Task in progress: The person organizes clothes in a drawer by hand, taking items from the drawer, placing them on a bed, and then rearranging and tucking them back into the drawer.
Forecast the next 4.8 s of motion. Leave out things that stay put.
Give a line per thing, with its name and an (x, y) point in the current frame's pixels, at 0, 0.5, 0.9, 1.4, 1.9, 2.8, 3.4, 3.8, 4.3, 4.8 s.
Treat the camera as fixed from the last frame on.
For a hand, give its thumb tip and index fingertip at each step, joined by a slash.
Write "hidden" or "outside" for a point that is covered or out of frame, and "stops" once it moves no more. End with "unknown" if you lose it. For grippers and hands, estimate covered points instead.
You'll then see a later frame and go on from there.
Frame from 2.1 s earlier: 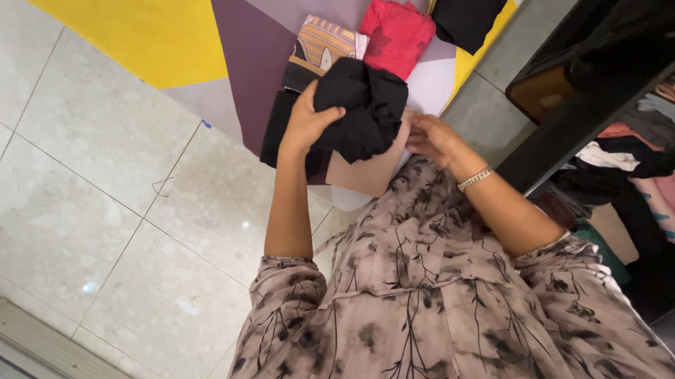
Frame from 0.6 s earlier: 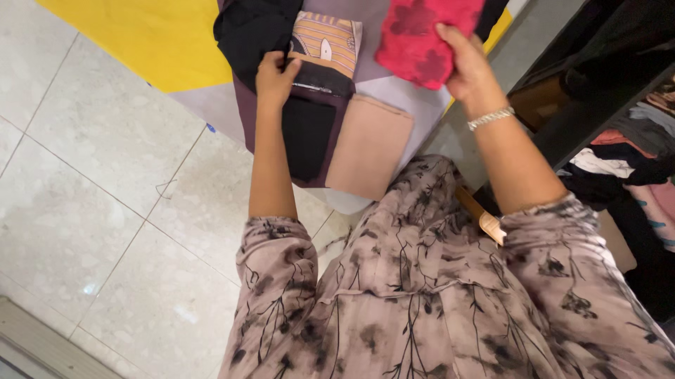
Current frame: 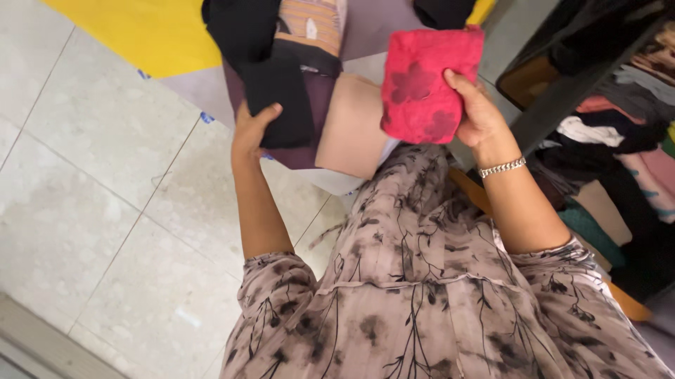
red floral folded cloth: (427, 84) (507, 105) (635, 165) outside outside (665, 255) (597, 244) (597, 234) (582, 233) (555, 222)
small folded black cloth: (278, 102) (481, 78) hidden hidden hidden (667, 203) (628, 202) (607, 202) (584, 207) (585, 208)
left hand: (282, 110)/(273, 90) (458, 95)/(459, 77) (605, 165)/(609, 122) (574, 223)/(585, 234) (564, 228)/(596, 228) (569, 215)/(613, 198) (589, 213)/(621, 209) (580, 184)/(610, 193) (574, 262)/(556, 253) (558, 239)/(558, 232)
right hand: (449, 74)/(439, 62) (533, 102)/(542, 81) (649, 183)/(648, 156) outside outside outside/(674, 224) (599, 240)/(588, 210) (606, 228)/(613, 201) (596, 235)/(601, 208) (597, 232)/(605, 214)

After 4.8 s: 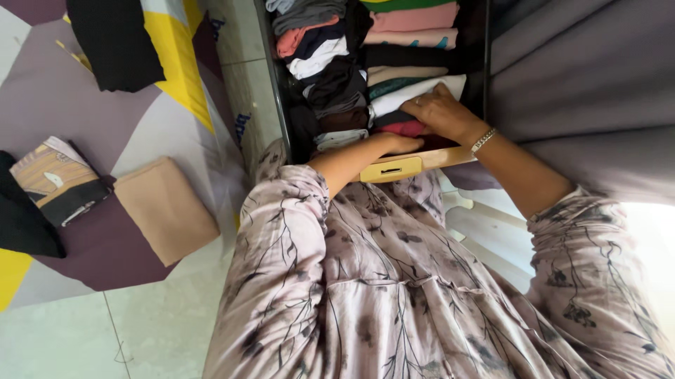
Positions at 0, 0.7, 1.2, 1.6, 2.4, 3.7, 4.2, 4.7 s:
red floral folded cloth: (409, 131) (401, 147) stops
small folded black cloth: (394, 118) (411, 136) (411, 136) (411, 136) (411, 136) hidden hidden hidden
folded black garment: (116, 42) (116, 42) (116, 42) (116, 42) (116, 42) (116, 42) (120, 13) (197, 35)
left hand: (420, 143)/(421, 133) (381, 100)/(387, 98) (413, 97)/(416, 89) (413, 100)/(416, 91) outside (146, 149)/(120, 137) (115, 17)/(80, 20) (179, 40)/(162, 3)
right hand: (418, 128)/(409, 111) (423, 129)/(419, 115) (424, 132)/(410, 118) (423, 131)/(415, 117) outside (321, 74)/(340, 38) (265, 104)/(265, 77) (248, 67)/(248, 49)

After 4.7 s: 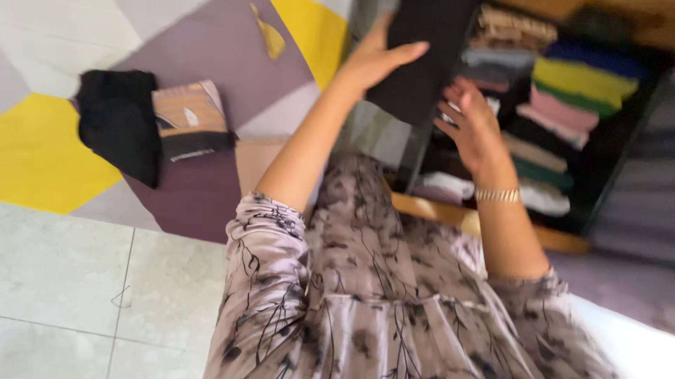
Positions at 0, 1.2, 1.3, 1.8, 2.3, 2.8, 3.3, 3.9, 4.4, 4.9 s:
folded black garment: (422, 53) (639, 207) (634, 209) (627, 196) (532, 176) (475, 208) (477, 206) (516, 210) stops
pink and white rolled garments: (445, 187) hidden hidden (490, 187) (489, 182) (489, 176) (488, 179) (484, 185) stops
left hand: (417, 52)/(404, 17) (473, 192)/(479, 191) (480, 196)/(493, 199) (458, 187)/(467, 189) (471, 176)/(494, 166) (466, 171)/(471, 170) (462, 176)/(467, 177) (459, 168)/(470, 170) (445, 125)/(451, 117) (421, 145)/(431, 139)
right hand: (469, 96)/(459, 80) (621, 207)/(619, 186) (614, 206)/(616, 187) (598, 189)/(607, 170) (494, 192)/(501, 175) (457, 208)/(450, 193) (457, 211)/(440, 189) (504, 210)/(495, 206) (428, 168)/(436, 134) (559, 177)/(605, 140)

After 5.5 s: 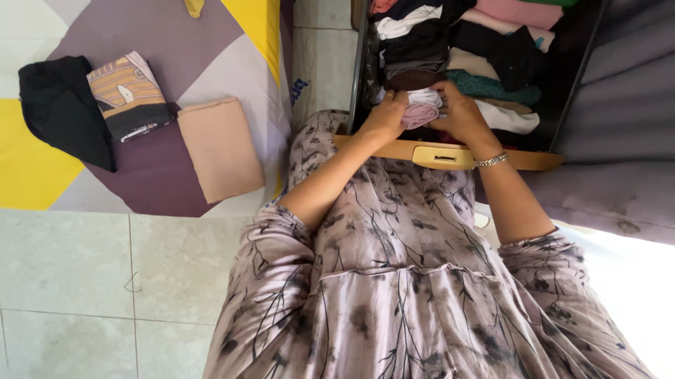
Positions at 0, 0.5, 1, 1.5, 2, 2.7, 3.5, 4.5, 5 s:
pink and white rolled garments: (421, 108) (406, 114) (401, 109) (407, 117) (394, 103) (403, 117) (404, 109) (386, 116) (386, 116)
left hand: (399, 122)/(403, 95) (387, 82)/(400, 61) (404, 77)/(436, 57) (410, 85)/(418, 72) (416, 123)/(416, 118) (385, 91)/(397, 88) (420, 120)/(429, 106) (369, 35)/(359, 33) (376, 26)/(365, 23)
right hand: (427, 125)/(432, 88) (428, 133)/(422, 104) (422, 125)/(416, 96) (436, 116)/(431, 104) (415, 98)/(411, 90) (425, 124)/(418, 97) (436, 110)/(427, 99) (436, 37)/(432, 53) (418, 44)/(384, 59)

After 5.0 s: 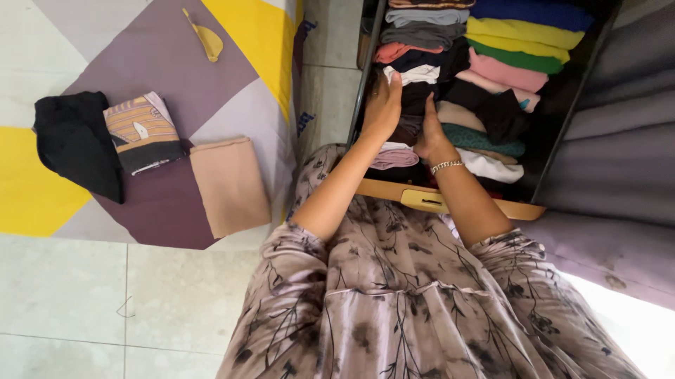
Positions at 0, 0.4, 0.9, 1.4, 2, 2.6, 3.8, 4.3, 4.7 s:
black leggings: (77, 142) (77, 142) (77, 142) (77, 142) (77, 142) (77, 142) (77, 142) (65, 149) (50, 155)
small black bundled garment: (502, 115) (502, 115) (502, 115) (511, 125) (521, 136) (480, 100) hidden hidden hidden
left hand: (396, 77)/(383, 70) (332, 108)/(341, 97) (357, 115)/(361, 102) (458, 133)/(463, 127) (434, 128)/(439, 114) (448, 136)/(443, 114) (133, 148)/(121, 166) (102, 167)/(26, 155) outside
right hand: (431, 93)/(397, 102) (443, 86)/(408, 92) (432, 84)/(400, 99) (523, 81)/(521, 64) (500, 141)/(523, 121) (465, 102)/(489, 94) (267, 185)/(261, 160) (264, 195)/(257, 172) (246, 186)/(242, 164)

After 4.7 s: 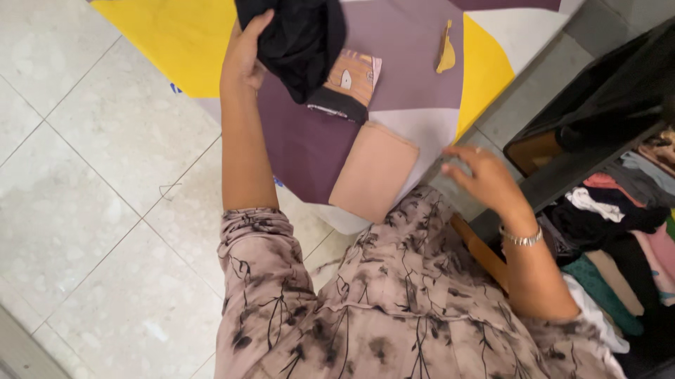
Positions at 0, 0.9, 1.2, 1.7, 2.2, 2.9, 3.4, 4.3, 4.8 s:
black leggings: (295, 42) (409, 159) (409, 149) (374, 130) (358, 132) (395, 127) (394, 125) (389, 130) (358, 135)
left hand: (266, 15)/(264, 0) (420, 179)/(402, 145) (404, 183)/(402, 154) (276, 146)/(253, 138) (362, 146)/(361, 133) (378, 94)/(380, 85) (422, 117)/(413, 82) (420, 147)/(427, 117) (374, 145)/(375, 129)
right hand: (443, 171)/(445, 152) (450, 142)/(425, 143) (426, 147)/(417, 146) (435, 114)/(428, 114) (372, 153)/(379, 132) (499, 117)/(495, 108) (497, 117)/(493, 109) (497, 119)/(496, 111) (398, 146)/(400, 119)

